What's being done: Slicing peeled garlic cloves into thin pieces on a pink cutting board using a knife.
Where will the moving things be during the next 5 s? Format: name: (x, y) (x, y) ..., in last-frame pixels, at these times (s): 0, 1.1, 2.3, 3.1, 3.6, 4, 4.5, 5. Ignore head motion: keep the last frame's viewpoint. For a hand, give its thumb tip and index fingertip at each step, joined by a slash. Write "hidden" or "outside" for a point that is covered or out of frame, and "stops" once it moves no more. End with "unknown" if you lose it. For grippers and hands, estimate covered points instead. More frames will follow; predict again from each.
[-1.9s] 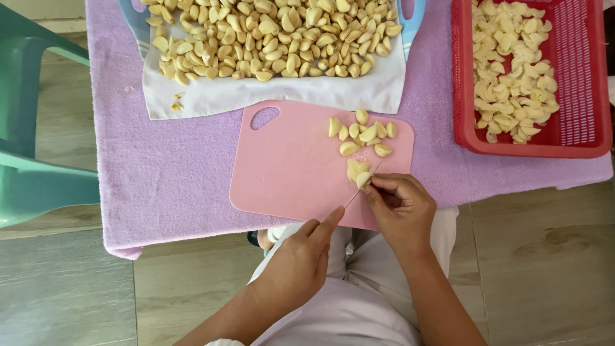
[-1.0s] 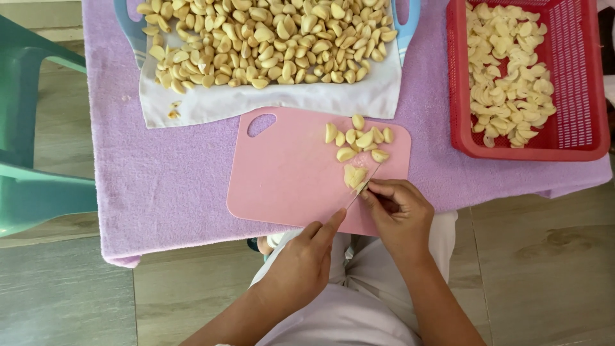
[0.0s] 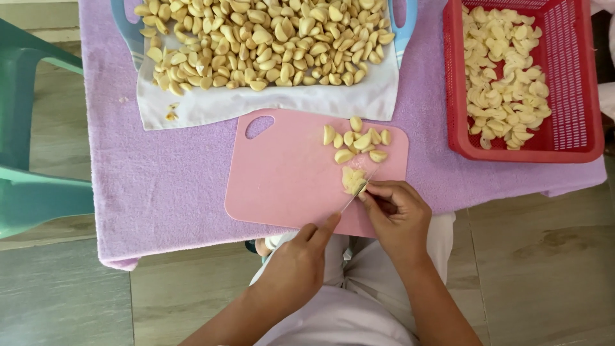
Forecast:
small kitchen knife: (350, 202) (348, 208) (352, 202) (353, 201) (349, 204) (349, 203) (327, 226) (342, 202)
right hand: (364, 194)/(368, 188) (362, 195)/(367, 186) (363, 194)/(366, 186) (364, 194)/(367, 186) (363, 194)/(366, 181) (365, 194)/(371, 184) (228, 94)/(233, 77) (337, 67)/(337, 51)

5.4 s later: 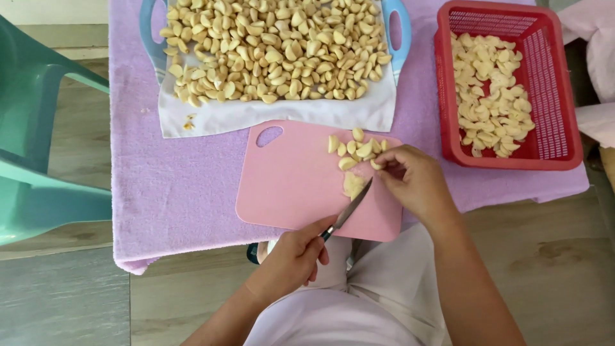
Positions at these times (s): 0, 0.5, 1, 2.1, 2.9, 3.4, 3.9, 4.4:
small kitchen knife: (345, 213) (354, 205) (358, 202) stops
peeled garlic clove: (377, 163) (383, 184) (372, 189) stops
left hand: (314, 241)/(339, 218) (325, 246)/(343, 213) (331, 245)/(344, 213) (327, 250)/(343, 216) (332, 244)/(348, 211) (330, 246)/(344, 213) (331, 251)/(346, 216) (332, 251)/(346, 215)
right hand: (379, 171)/(376, 163) (384, 191)/(383, 172) (377, 194)/(379, 181) (376, 193)/(380, 186) stops

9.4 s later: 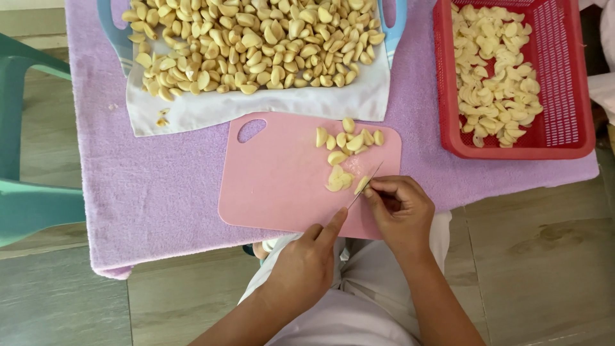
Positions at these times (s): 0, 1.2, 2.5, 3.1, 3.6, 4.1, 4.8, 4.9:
small kitchen knife: (357, 196) (347, 205) (359, 195) (357, 197) (350, 196) (353, 201) stops
left hand: (326, 248)/(341, 211) (315, 254)/(331, 216) (328, 247)/(342, 210) (328, 249)/(341, 210) (318, 248)/(333, 210) (323, 254)/(337, 216) stops

